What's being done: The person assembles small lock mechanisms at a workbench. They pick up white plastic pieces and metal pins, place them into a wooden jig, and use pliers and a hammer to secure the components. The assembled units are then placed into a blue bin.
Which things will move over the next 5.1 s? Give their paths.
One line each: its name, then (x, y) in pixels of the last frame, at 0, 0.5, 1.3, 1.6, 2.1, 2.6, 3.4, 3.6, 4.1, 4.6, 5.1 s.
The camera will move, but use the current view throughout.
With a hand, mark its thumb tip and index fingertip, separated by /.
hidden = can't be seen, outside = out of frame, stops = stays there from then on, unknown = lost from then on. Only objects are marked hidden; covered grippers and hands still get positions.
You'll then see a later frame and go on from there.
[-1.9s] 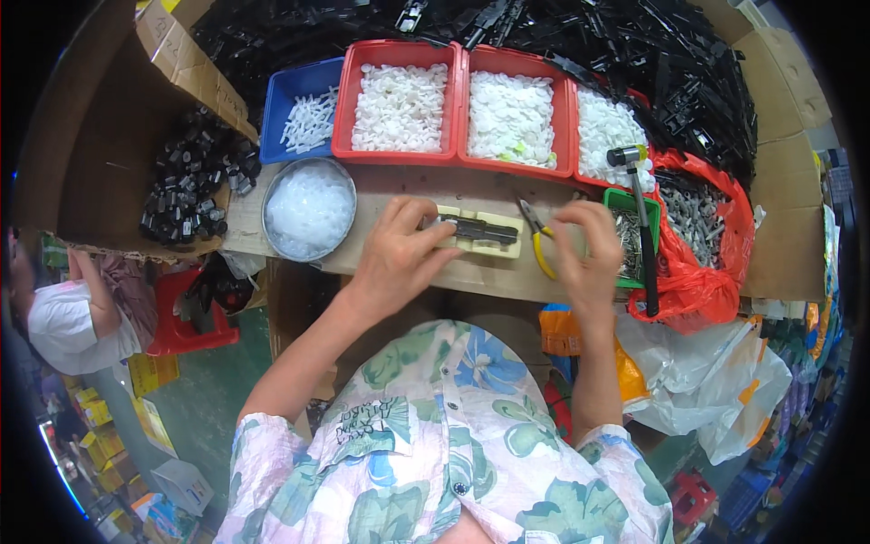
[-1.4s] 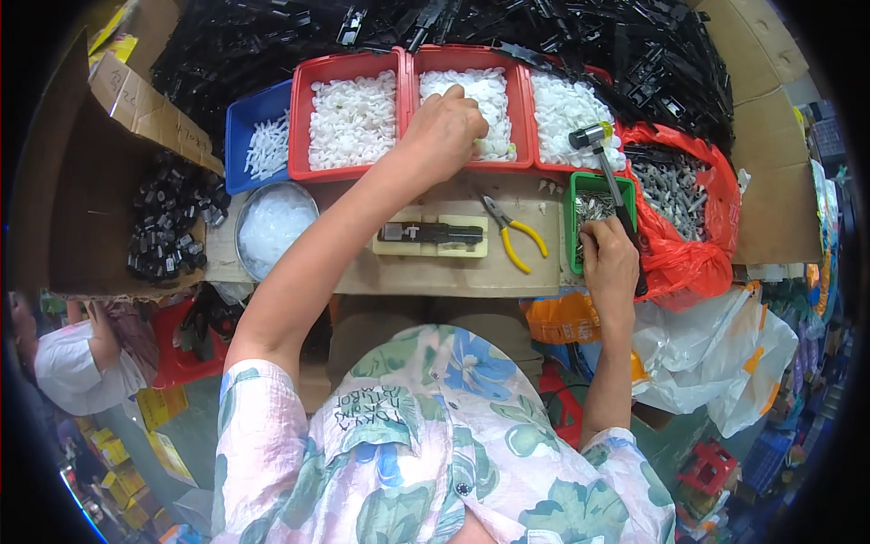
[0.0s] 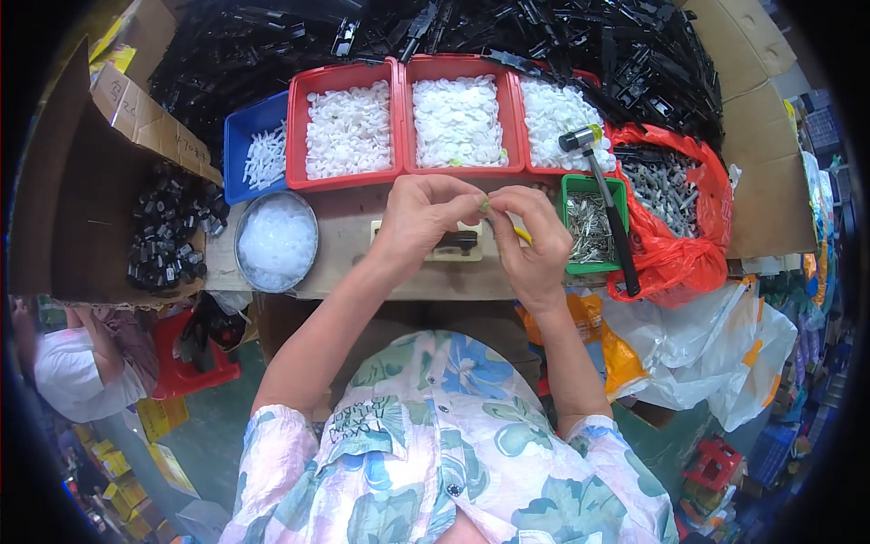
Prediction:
pale green plastic gear: (484, 205) (479, 215) (422, 236) (421, 238) (421, 238) (421, 235) hidden hidden hidden hidden hidden
thin metal pin: (487, 208) (480, 218) (423, 240) (422, 242) (421, 242) (421, 239) hidden hidden hidden hidden hidden
white plastic gear: hidden hidden hidden hidden hidden hidden hidden hidden (543, 195) (531, 203) (512, 220)
thin metal pin: hidden hidden hidden hidden hidden hidden hidden hidden (549, 199) (534, 205) (514, 223)
left hand: (480, 199)/(481, 199) (467, 216)/(472, 213) (419, 272)/(417, 252) (418, 274)/(420, 252) (410, 273)/(419, 251) (410, 275)/(418, 252) (541, 154)/(537, 147) (537, 150)/(536, 145) (539, 192)/(538, 189) (519, 208)/(520, 200) (501, 237)/(505, 216)
right hand: (494, 209)/(498, 201) (486, 213)/(488, 206) (432, 239)/(436, 231) (433, 241)/(435, 235) (431, 242)/(434, 234) (446, 249)/(441, 232) (581, 233)/(581, 230) (584, 229)/(586, 226) (556, 212)/(557, 197) (535, 215)/(540, 201) (518, 227)/(518, 218)

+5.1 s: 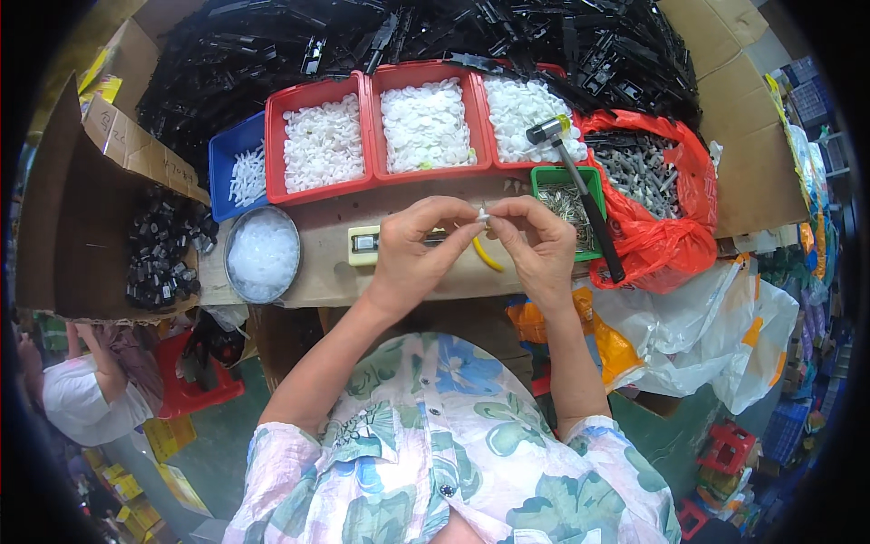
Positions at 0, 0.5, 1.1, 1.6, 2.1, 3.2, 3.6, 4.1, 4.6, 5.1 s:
white plastic gear: (483, 216) (434, 235) (410, 244) (403, 239) hidden hidden hidden hidden hidden hidden
thin metal pin: (485, 219) (437, 240) (410, 248) hidden hidden hidden hidden hidden hidden hidden
white plastic rod: hidden hidden hidden hidden hidden (252, 172) (263, 184) (280, 204) (302, 229) (378, 249)
grey plastic sleeve piece: hidden hidden hidden hidden hidden (646, 163) (624, 156) (616, 154) (511, 206) (417, 254)
left hand: (474, 234)/(475, 212) (441, 252)/(433, 224) (404, 280)/(402, 256) (398, 270)/(402, 250) (394, 272)/(395, 246) (256, 166)/(254, 164) (229, 172)/(227, 170) (278, 227)/(276, 223) (286, 233)/(285, 223) (358, 250)/(357, 241)
right hand: (490, 222)/(489, 214) (450, 239)/(447, 231) (420, 243)/(419, 237) (424, 239)/(421, 231) (634, 172)/(630, 155) (645, 169)/(644, 161) (630, 162)/(624, 150) (617, 164)/(614, 151) (513, 217)/(508, 199) (424, 258)/(415, 248)

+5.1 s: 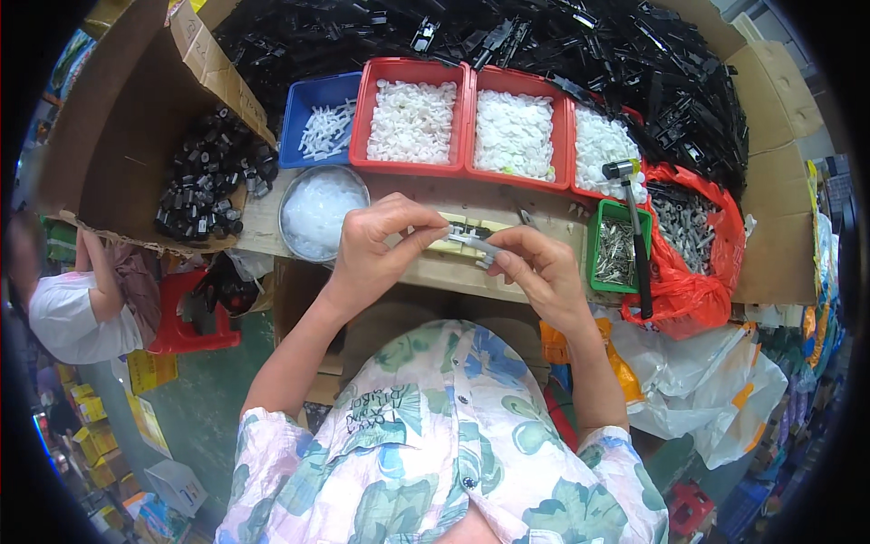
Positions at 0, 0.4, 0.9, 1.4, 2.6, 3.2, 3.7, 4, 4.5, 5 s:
white plastic rod: (458, 237) (468, 250) (470, 238) (486, 237) (487, 234) (479, 240) (479, 232) hidden hidden hidden
grey plastic sleeve piece: (485, 250) (485, 258) (501, 243) stops
flat black plastic cover: hidden hidden hidden hidden (670, 183) (515, 225) (546, 229) (523, 232) (538, 236) (516, 232)
left hand: (435, 233)/(438, 224) (452, 253)/(459, 240) (465, 249)/(474, 221) (477, 241)/(480, 228) (478, 240)/(486, 222) (460, 210)/(464, 202) (475, 233)/(480, 214) (470, 242)/(479, 232) stops
right hand: (495, 256)/(486, 244) (499, 258)/(488, 255) (520, 243)/(517, 241) (512, 242)/(514, 236) (675, 191)/(677, 178) (547, 238)/(567, 204) (542, 248)/(543, 231) (522, 249)/(525, 235) (512, 253)/(530, 233) (501, 253)/(514, 227)

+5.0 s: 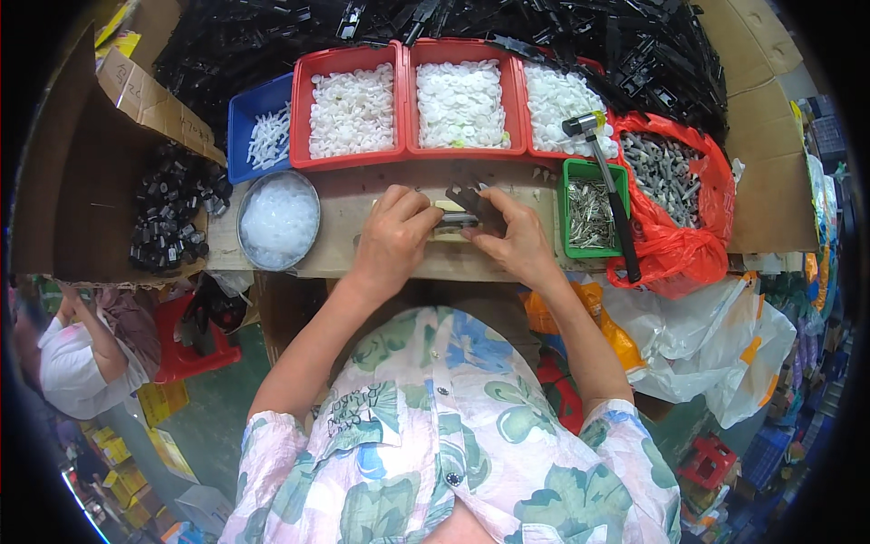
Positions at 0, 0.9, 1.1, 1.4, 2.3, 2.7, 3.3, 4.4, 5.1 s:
small mallet with black handle: (613, 192) (613, 192) (613, 192) (613, 192) (613, 192) (603, 195) (524, 260) (505, 243) (503, 245)
flat black plastic cover: (477, 208) (419, 216) (420, 215) (422, 216) (435, 217) stops
left hand: (430, 223)/(436, 213) (351, 226)/(346, 204) (350, 231)/(345, 209) (360, 233)/(354, 213) (421, 249)/(425, 220) (429, 241)/(435, 218) (430, 240)/(437, 216) (443, 265)/(446, 232) (427, 259)/(433, 236)
right hand: (466, 232)/(476, 202) (437, 233)/(434, 204) (431, 235)/(427, 204) (433, 233)/(430, 205) (581, 166)/(599, 148) (597, 186)/(603, 173) (519, 255)/(516, 218) (465, 244)/(459, 202) (480, 236)/(476, 203)

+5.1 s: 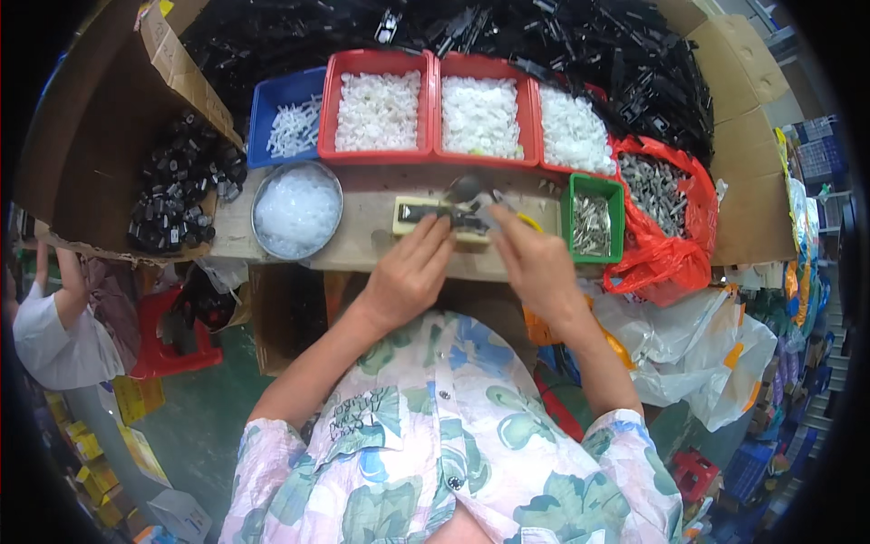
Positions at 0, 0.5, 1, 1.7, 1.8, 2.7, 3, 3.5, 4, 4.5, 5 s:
small mallet with black handle: (517, 246) (579, 263) (606, 190) (594, 209) (594, 209) (594, 209) (594, 209) (594, 209) (598, 209) (609, 198) (609, 196)
yellow-handled pliers: (525, 220) (525, 220) (525, 220) (521, 221) (520, 220) (503, 264) (501, 284) (517, 225) (511, 216) stops
black plastic housing base: (447, 218) (447, 218) (447, 218) (449, 229) (448, 229) (449, 247) (429, 303) hidden hidden hidden hidden
flat black plastic cover: (447, 214) (447, 214) (447, 214) (450, 226) (449, 225) (450, 245) (431, 302) hidden hidden hidden hidden
left hand: (440, 258)/(449, 236) (447, 252)/(456, 227) (447, 243)/(459, 219) (451, 239)/(453, 206) (450, 241)/(451, 208) (462, 256)/(465, 252) (446, 267)/(470, 293) (297, 312)/(291, 298) (210, 237)/(208, 215) (209, 234)/(207, 216) (220, 241)/(217, 224)
right hand: (496, 236)/(495, 205) (556, 254)/(562, 221) (596, 177)/(601, 163) (526, 247)/(529, 236) (527, 243)/(529, 233) (510, 281)/(506, 269) (511, 301)/(504, 286) (521, 251)/(526, 228) (592, 244)/(605, 223) (616, 230)/(627, 207) (501, 107)/(506, 91)

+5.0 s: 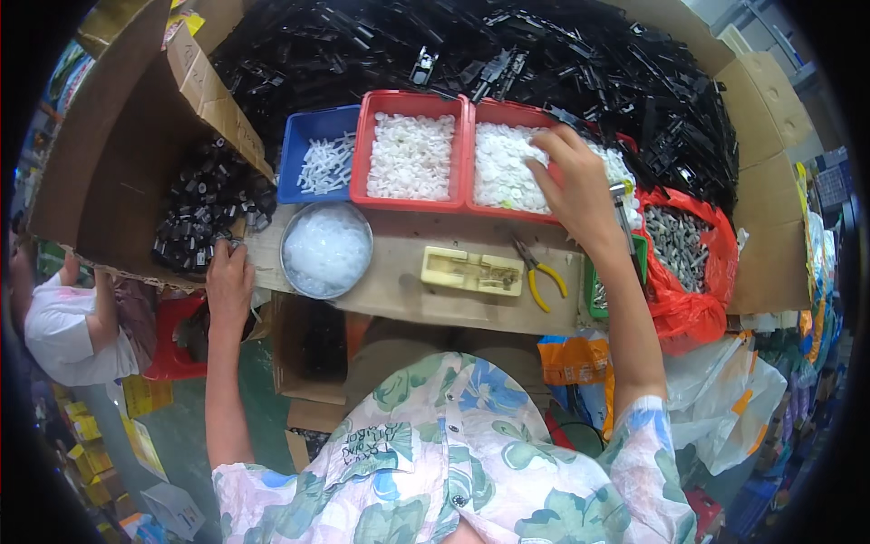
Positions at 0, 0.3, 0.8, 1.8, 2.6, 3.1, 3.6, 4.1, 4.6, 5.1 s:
small silver motor: hidden (236, 255) (252, 260) (370, 299) (408, 287) (408, 287) (433, 286) (443, 263) (435, 264) (443, 264)
black plastic housing base: (423, 65) (420, 67) (476, 21) (471, 289) (453, 266) (455, 266) (447, 264) stops
left hand: (245, 267)/(243, 250) (245, 274)/(245, 258) (246, 262)/(252, 243) (349, 283)/(365, 281) (388, 279)/(396, 275) (401, 295)/(397, 270) (427, 295)/(422, 265) (434, 261)/(433, 250) (429, 258)/(427, 253) (437, 257)/(430, 257)
right hand: (531, 161)/(536, 145) (428, 61)/(431, 51) (483, 24)/(479, 21) (440, 265)/(428, 258) (478, 283)/(470, 271) (479, 281)/(478, 274) (447, 298)/(447, 271) (447, 275)/(449, 258) (442, 275)/(444, 260) (602, 275)/(605, 269)

